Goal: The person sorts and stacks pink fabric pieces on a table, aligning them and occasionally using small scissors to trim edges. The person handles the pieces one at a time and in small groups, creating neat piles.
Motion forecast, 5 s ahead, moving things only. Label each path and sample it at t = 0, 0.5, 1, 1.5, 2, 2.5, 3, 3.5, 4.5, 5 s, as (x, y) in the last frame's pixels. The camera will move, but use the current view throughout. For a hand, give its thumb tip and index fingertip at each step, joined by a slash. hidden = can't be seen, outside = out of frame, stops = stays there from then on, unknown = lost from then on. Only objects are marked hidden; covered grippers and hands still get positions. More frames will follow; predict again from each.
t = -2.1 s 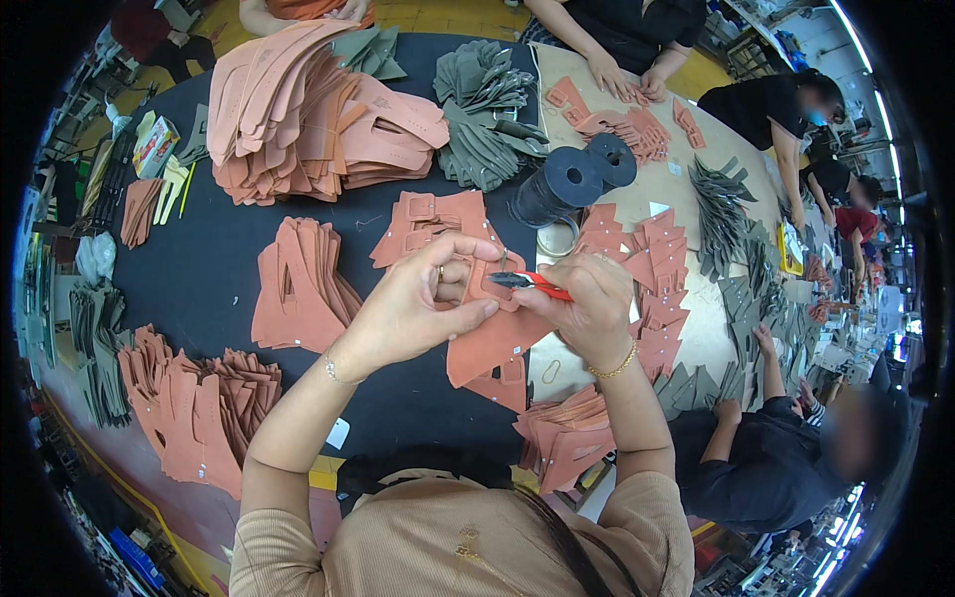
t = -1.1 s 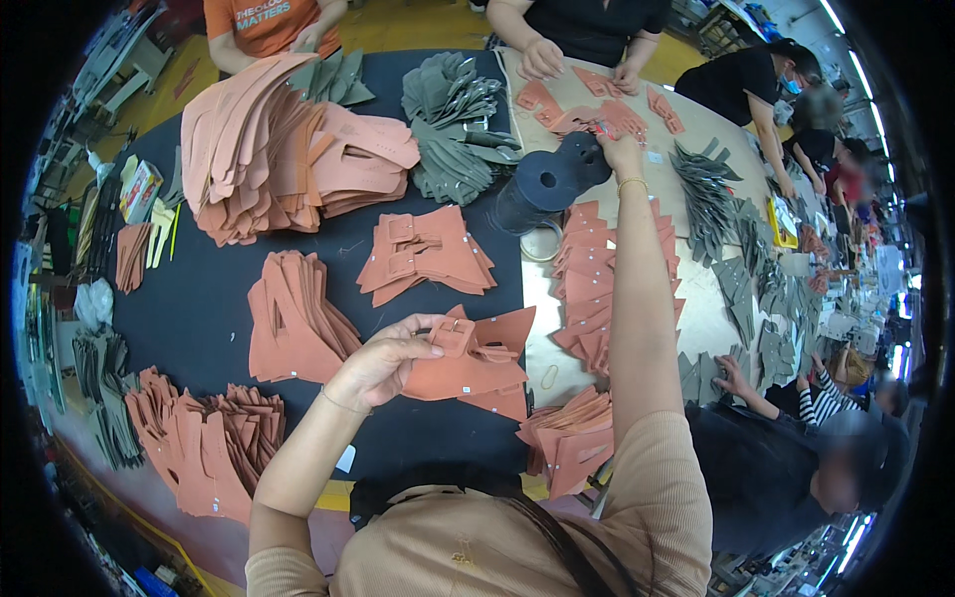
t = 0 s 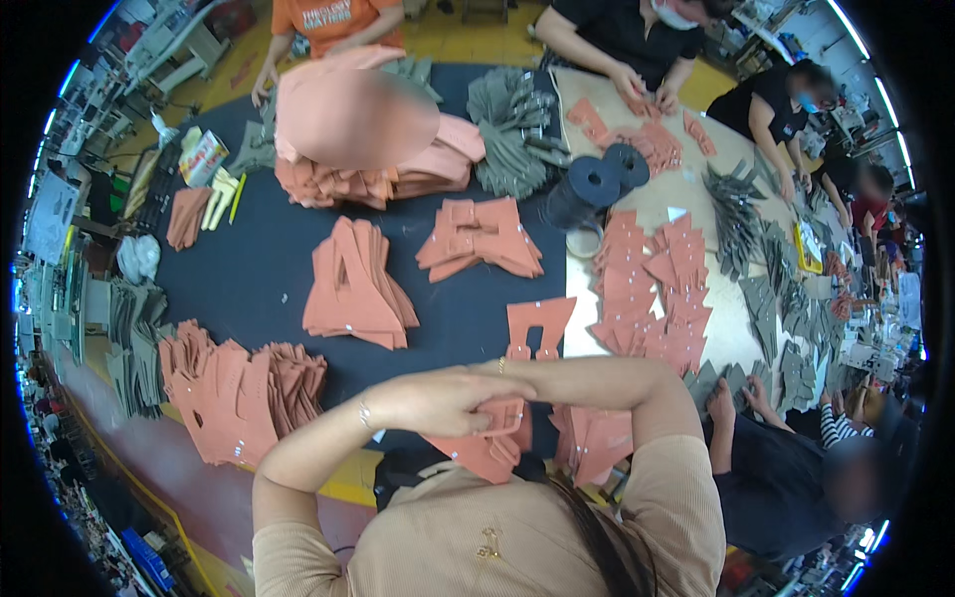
pink sandal upper with buckles: (485, 437) (474, 417) (482, 491) (489, 515) (428, 438) (451, 447) (452, 440) (427, 443) (473, 477) (475, 485)
left hand: (492, 421)/(534, 392) (467, 423)/(478, 378) (435, 463)/(437, 435) (447, 497)/(453, 467) (433, 441)/(429, 406) (450, 412)/(442, 376) (449, 411)/(440, 379) (440, 397)/(435, 370) (445, 484)/(454, 467) (446, 465)/(464, 459)
right hand: (453, 419)/(438, 413) (510, 345)/(503, 333) (499, 425)/(500, 411) (470, 481)/(468, 471) (444, 457)/(457, 427) (469, 396)/(484, 384) (485, 369)/(501, 364) (447, 438)/(459, 415) (439, 425)/(424, 406) (461, 452)/(451, 436)

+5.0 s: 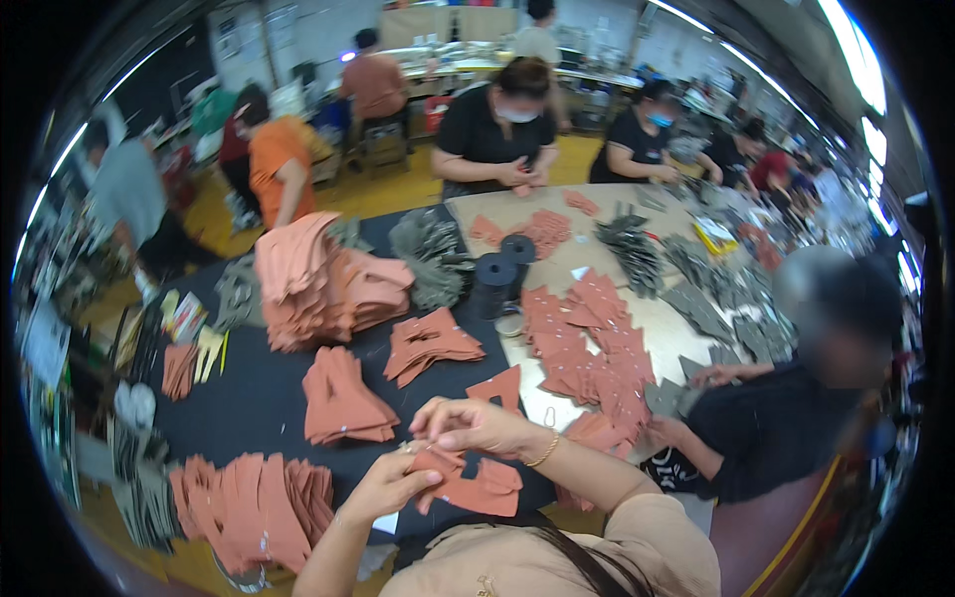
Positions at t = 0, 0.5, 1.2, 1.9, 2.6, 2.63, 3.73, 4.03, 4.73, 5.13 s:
pink sandal upper with buckles: (466, 481) (453, 464) (458, 497) (486, 420) (489, 419) (489, 419) (414, 315) (431, 337) hidden hidden
flat pink sandal upper: (498, 393) (498, 393) (498, 393) (498, 393) (496, 418) (496, 419) (421, 317) (437, 339) hidden hidden
stack of pink buckled sandal uppers: (430, 345) (430, 345) (430, 345) (430, 345) (430, 345) (430, 345) (430, 345) (430, 345) (416, 319) (426, 362)
left hand: (439, 474)/(453, 470) (436, 459)/(435, 466) (448, 502)/(445, 493) (408, 413)/(405, 398) (488, 414)/(486, 415) (491, 411)/(489, 414) (430, 336)/(414, 318) (426, 367)/(430, 343) (414, 318)/(420, 307) (408, 346)/(437, 357)
right hand: (441, 445)/(432, 440) (448, 428)/(432, 422) (462, 493)/(439, 458) (495, 417)/(502, 408) (495, 414)/(499, 409) (493, 413)/(495, 408) (485, 419)/(484, 413) (476, 422)/(474, 417) (440, 367)/(443, 366) (462, 343)/(473, 320)

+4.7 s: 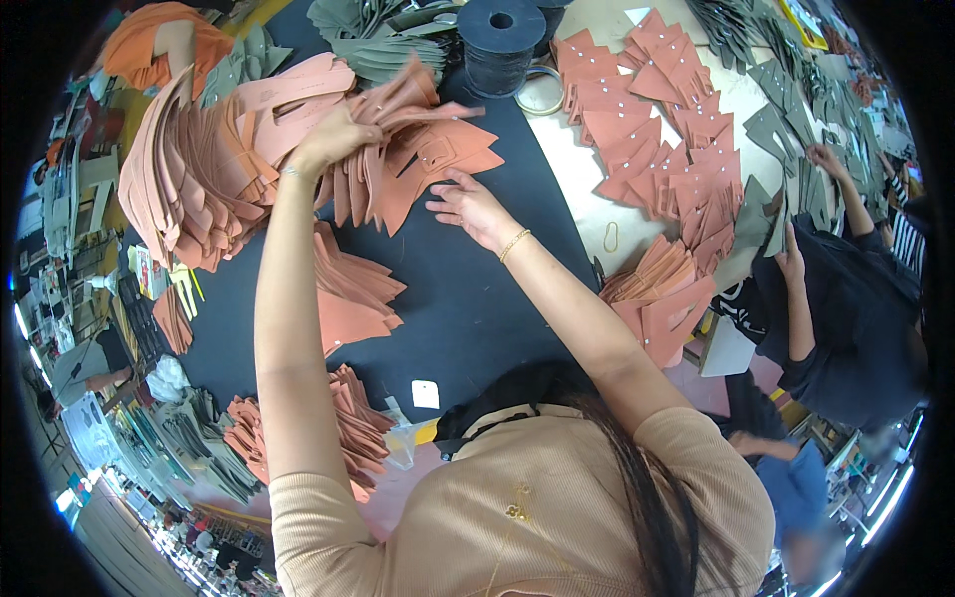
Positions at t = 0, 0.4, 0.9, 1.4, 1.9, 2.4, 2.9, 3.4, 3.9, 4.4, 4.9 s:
stack of pink buckled sandal uppers: (380, 134) (408, 252) (467, 412) (450, 443) (451, 449) (434, 482) (422, 545) (472, 475) (479, 486) (455, 511) (450, 505)
left hand: (377, 134)/(383, 108) (366, 240)/(426, 217) (409, 384)/(496, 349) (374, 431)/(448, 410) (435, 467)/(467, 401) (375, 426)/(454, 410) (345, 415)/(441, 419) (411, 431)/(509, 400) (437, 473)/(513, 427) (382, 427)/(500, 456) (382, 463)/(470, 419)
right hand: (441, 189)/(447, 174) (465, 208)/(477, 140) (442, 358)/(428, 322) (483, 341)/(468, 314) (496, 400)/(474, 364) (577, 519)/(602, 519) outside (519, 416)/(523, 421) (534, 458)/(533, 419) (589, 577)/outside (547, 526)/(562, 533)

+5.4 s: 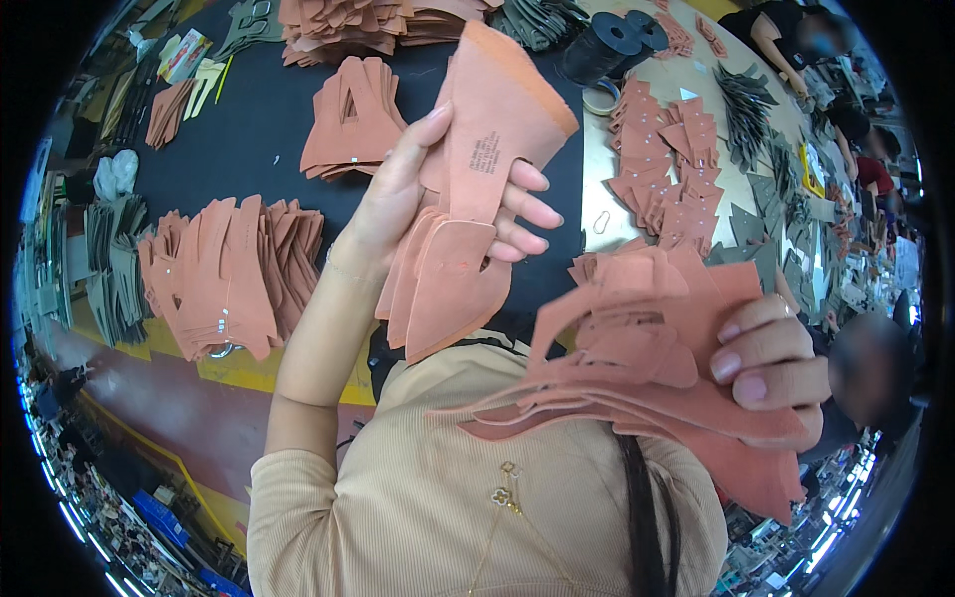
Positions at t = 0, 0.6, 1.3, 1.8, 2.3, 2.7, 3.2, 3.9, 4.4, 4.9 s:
stack of pink buckled sandal uppers: (470, 209) (518, 238) (535, 249) (545, 252) (492, 261) (501, 245) (483, 224) (476, 220) (484, 222) (488, 239)
left hand: (429, 102)/(533, 182) (518, 154)/(549, 165) (410, 79)/(531, 186) (432, 80)/(542, 185) (463, 274)/(510, 221) (472, 281)/(527, 242) (438, 186)/(520, 195) (407, 140)/(508, 181) (417, 138)/(512, 179) (439, 145)/(520, 176)
right hand: (721, 416)/(733, 419) (579, 227)/(611, 175) (691, 389)/(709, 388) (656, 348)/(668, 329) (514, 201)/(532, 172) (534, 178)/(573, 56) (583, 117)/(556, 71) (524, 113)/(526, 85) (736, 452)/(737, 455) (602, 154)/(610, 140)

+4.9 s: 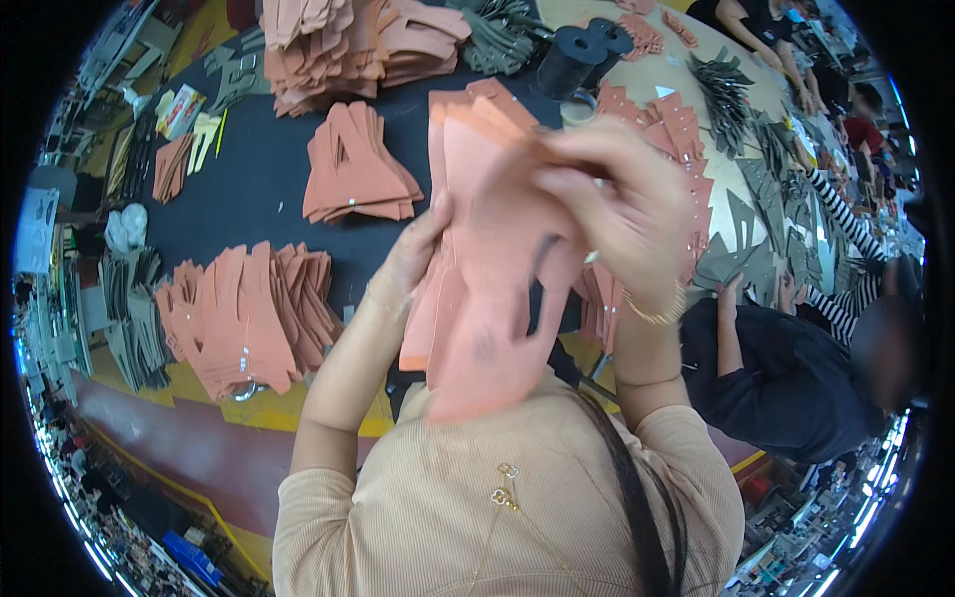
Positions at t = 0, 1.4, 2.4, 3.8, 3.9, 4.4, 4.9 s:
stack of pink buckled sandal uppers: (477, 261) (467, 284) outside (627, 3) stops
single pink two-strap fabric piece: hidden (667, 241) hidden (613, 294) (616, 295) (617, 295) (609, 260)
left hand: (422, 182)/(500, 199) (436, 275)/(483, 262) (367, 66)/(394, 69) (578, 265)/(575, 261) (588, 262)/(582, 255) (590, 258)/(584, 259) (536, 254)/(537, 246)
right hand: (551, 170)/(556, 156) (529, 280)/(486, 227) outside (632, 326)/(633, 333) (632, 321)/(634, 326) (635, 318)/(644, 312) (628, 280)/(645, 260)

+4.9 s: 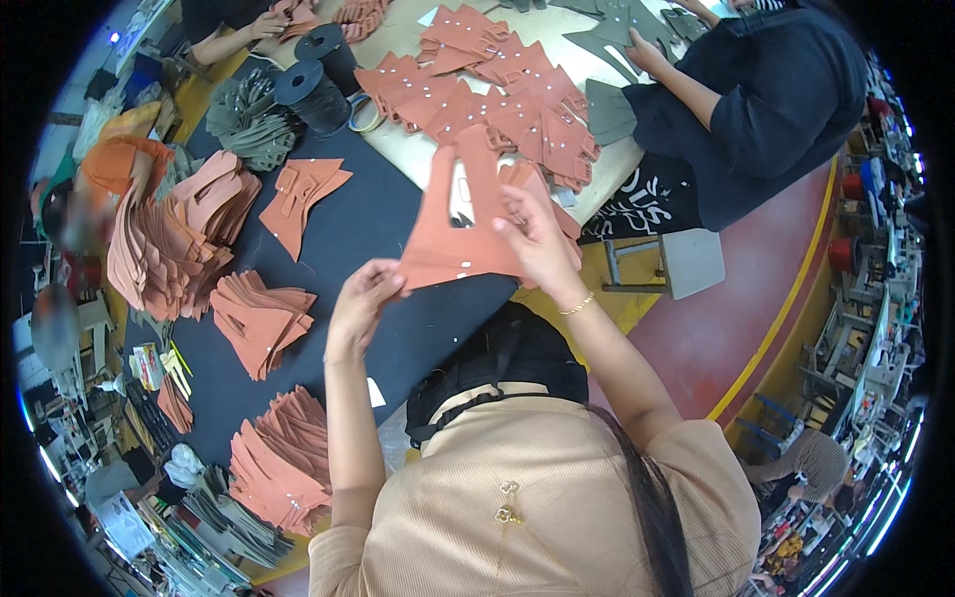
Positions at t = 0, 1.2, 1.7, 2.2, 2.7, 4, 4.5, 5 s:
single pink two-strap fabric piece: (463, 224) (404, 252) (395, 256) (335, 220) stops
bundle of pink slotted fabric pieces: (540, 212) (540, 212) (540, 212) (540, 212) (524, 222) (365, 292) (332, 310) (327, 287)
left hand: (399, 278)/(399, 268) (359, 292)/(377, 308) (378, 278)/(376, 278) (334, 256)/(293, 255) (474, 198)/(481, 218) (352, 296)/(363, 288) (293, 319)/(308, 307) (310, 303)/(325, 281)
right hand: (494, 225)/(497, 190) (441, 252)/(443, 243) (435, 275)/(436, 257) (487, 233)/(485, 217) (553, 233)/(564, 216) (378, 340)/(380, 317) (420, 262)/(422, 260) (413, 249)/(410, 236)

